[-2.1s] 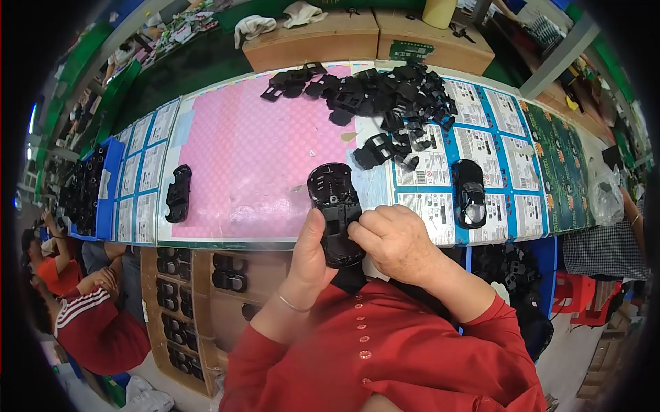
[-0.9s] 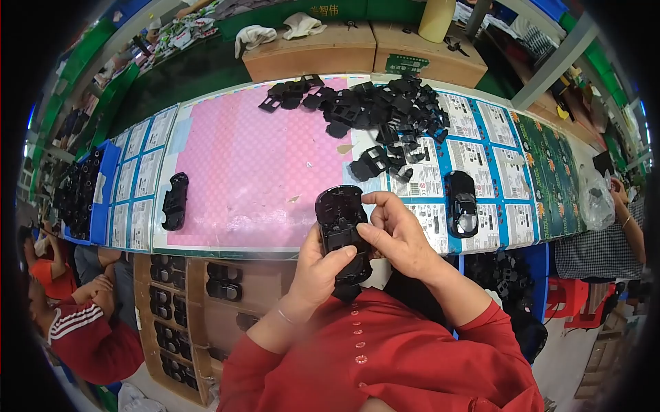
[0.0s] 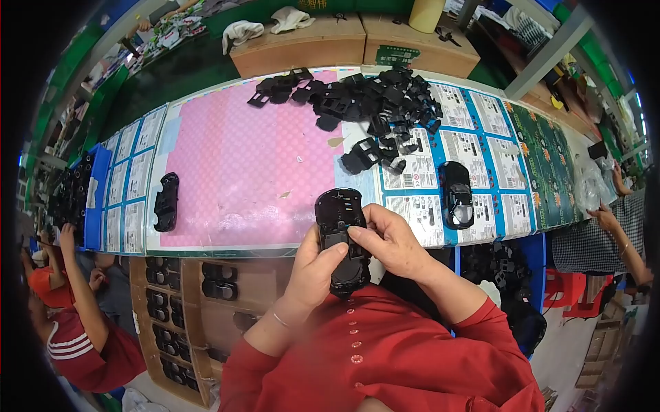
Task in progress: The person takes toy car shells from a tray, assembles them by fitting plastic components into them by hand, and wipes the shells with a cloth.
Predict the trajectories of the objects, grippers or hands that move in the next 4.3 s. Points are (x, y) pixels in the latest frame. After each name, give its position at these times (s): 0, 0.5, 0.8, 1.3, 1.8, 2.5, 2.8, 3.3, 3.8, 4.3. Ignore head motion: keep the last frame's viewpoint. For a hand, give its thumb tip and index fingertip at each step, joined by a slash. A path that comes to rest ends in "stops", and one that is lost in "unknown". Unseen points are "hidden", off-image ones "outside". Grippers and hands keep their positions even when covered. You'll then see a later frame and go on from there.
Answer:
black toy car shell: (343, 239) (330, 241) (325, 240) (334, 241) (294, 225) (180, 202) stops
black toy car shell: (457, 195) (457, 195) (457, 195) (457, 195) (457, 195) (453, 198) (432, 203) (349, 240) (304, 230) (299, 227)
black plastic car interior: (345, 253) (333, 253) (328, 252) (337, 258) (298, 237) hidden hidden hidden hidden hidden
black plastic car interior: (362, 156) (362, 156) (362, 156) (362, 156) (362, 156) (362, 156) (362, 156) (362, 156) (362, 156) (357, 181)
small black plastic part: (396, 166) (394, 164) (375, 204) (336, 244) hidden hidden hidden hidden hidden hidden
left hand: (342, 243)/(344, 220) (332, 246)/(336, 224) (328, 249)/(327, 224) (343, 260)/(337, 225) (301, 228)/(296, 212) (174, 202)/(162, 191) (171, 196)/(161, 185) (358, 273)/(359, 215) (288, 226)/(321, 220) (271, 216)/(313, 220)
right hand: (351, 232)/(363, 236) (393, 175)/(396, 163) (384, 203)/(380, 196) (349, 239)/(349, 234) (361, 262)/(342, 243) (448, 222)/(476, 186) (430, 237)/(458, 193) (372, 273)/(380, 217) (352, 224)/(354, 218) (377, 180)/(357, 160)

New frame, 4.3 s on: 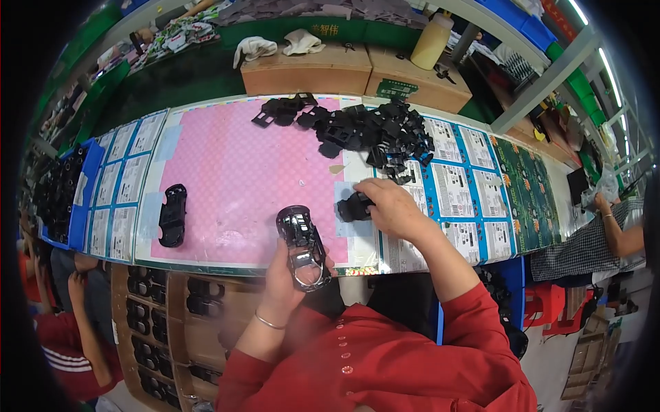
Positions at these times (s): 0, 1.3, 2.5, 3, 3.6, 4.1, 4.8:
black toy car shell: (303, 248) (332, 256) (338, 252) (342, 252) (339, 255) (352, 266) (345, 261)
black plastic car interior: (356, 207) (332, 269) (335, 264) (339, 263) (335, 268) (347, 278) (338, 273)
left hand: (277, 236)/(318, 242) (301, 238)/(341, 240) (301, 239)/(346, 234) (299, 237)/(346, 231) (312, 246)/(337, 238) (351, 268)/(344, 243) (344, 268)/(340, 245)
right hand: (376, 208)/(359, 188) (350, 279)/(340, 270) (347, 281)/(347, 274) (357, 274)/(356, 268) (357, 277)/(358, 265) (359, 266)/(364, 260) (404, 192)/(406, 180)

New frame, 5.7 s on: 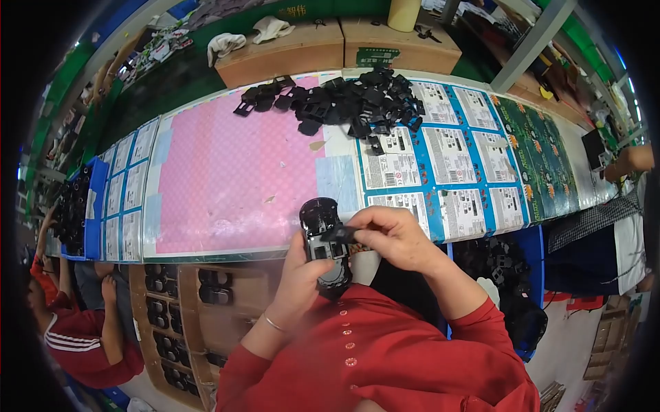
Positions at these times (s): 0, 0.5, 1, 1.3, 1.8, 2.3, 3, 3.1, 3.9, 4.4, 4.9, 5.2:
black toy car shell: (326, 246) (316, 241) (280, 228) (180, 200) (148, 202) (139, 206) (139, 206) (139, 206) hidden hidden hidden hidden
black plastic car interior: (329, 260) (322, 256) (287, 241) (189, 210) hidden hidden hidden hidden hidden hidden hidden hidden
small black plastic part: (340, 236) (319, 240) hidden hidden hidden hidden hidden hidden hidden hidden hidden hidden
black toy car shell: (214, 278) (214, 278) (214, 278) (214, 278) (214, 278) (214, 278) (231, 277) (231, 278) (254, 280) (231, 294) (254, 262) (354, 206)
black toy car shell: (216, 296) (216, 296) (216, 296) (216, 296) (216, 296) (216, 296) (236, 297) (237, 297) (259, 301) (241, 313) (254, 301) (323, 232)
left hand: (331, 262)/(325, 225) (324, 256)/(315, 219) (286, 229)/(284, 212) (183, 198)/(177, 188) (142, 200)/(137, 201) (213, 295)/(204, 290) (214, 271)/(205, 277) (218, 274)/(208, 279) (235, 275)/(239, 280) (210, 284)/(212, 283) (224, 244)/(221, 235) (356, 165)/(356, 160)
right hand: (361, 237)/(349, 232) (341, 252)/(323, 242) (348, 225)/(337, 205) (342, 223)/(332, 210) (339, 220)/(334, 216) (338, 222)/(334, 220) (341, 220)/(335, 219) (340, 220)/(334, 219) (338, 220)/(330, 218) (341, 223)/(333, 219) (344, 218)/(341, 208) (375, 232)/(381, 184)

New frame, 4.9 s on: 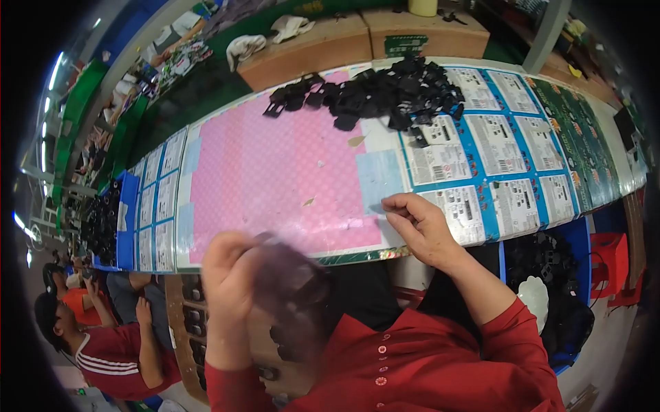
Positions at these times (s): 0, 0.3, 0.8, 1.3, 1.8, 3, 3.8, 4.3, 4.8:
black toy car shell: (292, 272) (402, 204) (424, 196) stops
black toy car shell: (293, 314) (369, 235) (377, 211) (374, 198) stops
black toy car shell: (289, 335) (289, 335) (289, 335) (289, 335) (290, 334) (291, 338) (273, 225) (305, 189) (307, 192)
black toy car shell: (295, 353) (295, 353) (295, 353) (295, 353) (300, 353) (296, 357) (244, 256) (278, 194) (272, 199)
left hand: (256, 253)/(252, 243) (401, 157)/(401, 152) (407, 152)/(395, 141) (236, 309)/(234, 306) (272, 332)/(275, 339) (268, 332)/(275, 336) (233, 192)/(237, 178) (302, 139)/(296, 141) (261, 152)/(257, 148)
right hand: (392, 218)/(388, 208) (427, 233)/(430, 178) (452, 204)/(451, 193) (462, 197)/(458, 186) (459, 188)/(455, 181) (461, 188)/(456, 183) (445, 206)/(441, 200) (451, 208)/(451, 205) (453, 204)/(449, 198)

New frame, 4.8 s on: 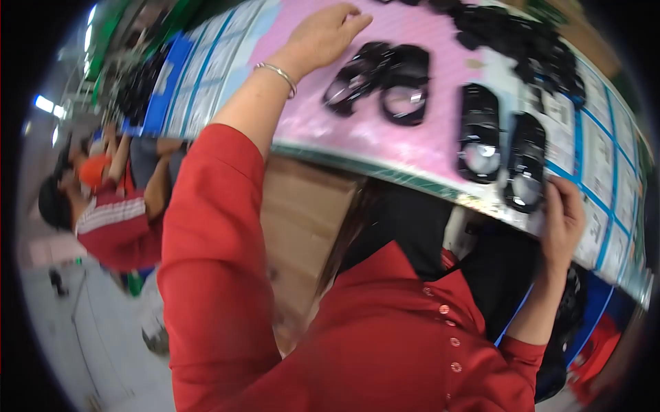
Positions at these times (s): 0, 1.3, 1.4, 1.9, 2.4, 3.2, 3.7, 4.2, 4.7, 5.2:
left hand: (364, 21)/(357, 19) (264, 331)/(261, 326) (268, 331)/(264, 326) (254, 311)/(252, 309) (251, 301)/(247, 295) (273, 310)/(271, 308) (271, 314)/(269, 307) (277, 314)/(275, 303) (269, 320)/(274, 308) (276, 312)/(275, 302)
right hand: (550, 189)/(549, 180) (568, 175)/(564, 166) (567, 176)/(565, 165) (569, 174)/(567, 164) (568, 176)/(565, 167) (560, 171)/(558, 165) stops

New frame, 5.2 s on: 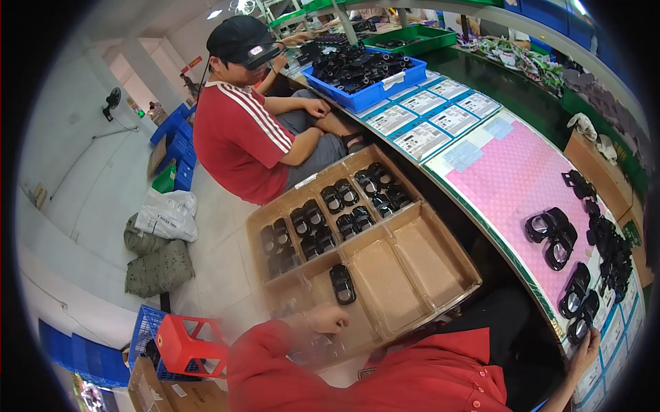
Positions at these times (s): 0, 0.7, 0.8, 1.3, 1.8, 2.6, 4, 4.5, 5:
black toy car shell: hidden (422, 273) (450, 256) (536, 185) (519, 182) (535, 186) (540, 195) stops
black toy car shell: hidden (397, 287) (426, 265) (523, 182) (508, 177) (521, 182) (515, 181) (514, 178) (514, 184)
white cloth: (583, 125) (583, 125) (583, 125) (583, 125) (583, 125) (583, 125) (576, 128) (546, 186) (565, 193)
left hand: (341, 334)/(344, 325) (412, 263)/(415, 248) (441, 237)/(446, 222) (546, 174)/(545, 169) (545, 175)/(533, 168) (537, 186)/(525, 172) (506, 159)/(505, 155) (525, 202)/(533, 192) (522, 188)/(528, 175)
right hand: (590, 333)/(589, 329) (588, 333)/(588, 330) (587, 333)/(588, 330) (587, 336)/(588, 333) (587, 335)/(588, 332) (587, 334)/(587, 332) (582, 134)/(582, 125) (560, 200)/(558, 197) (571, 205)/(567, 201)

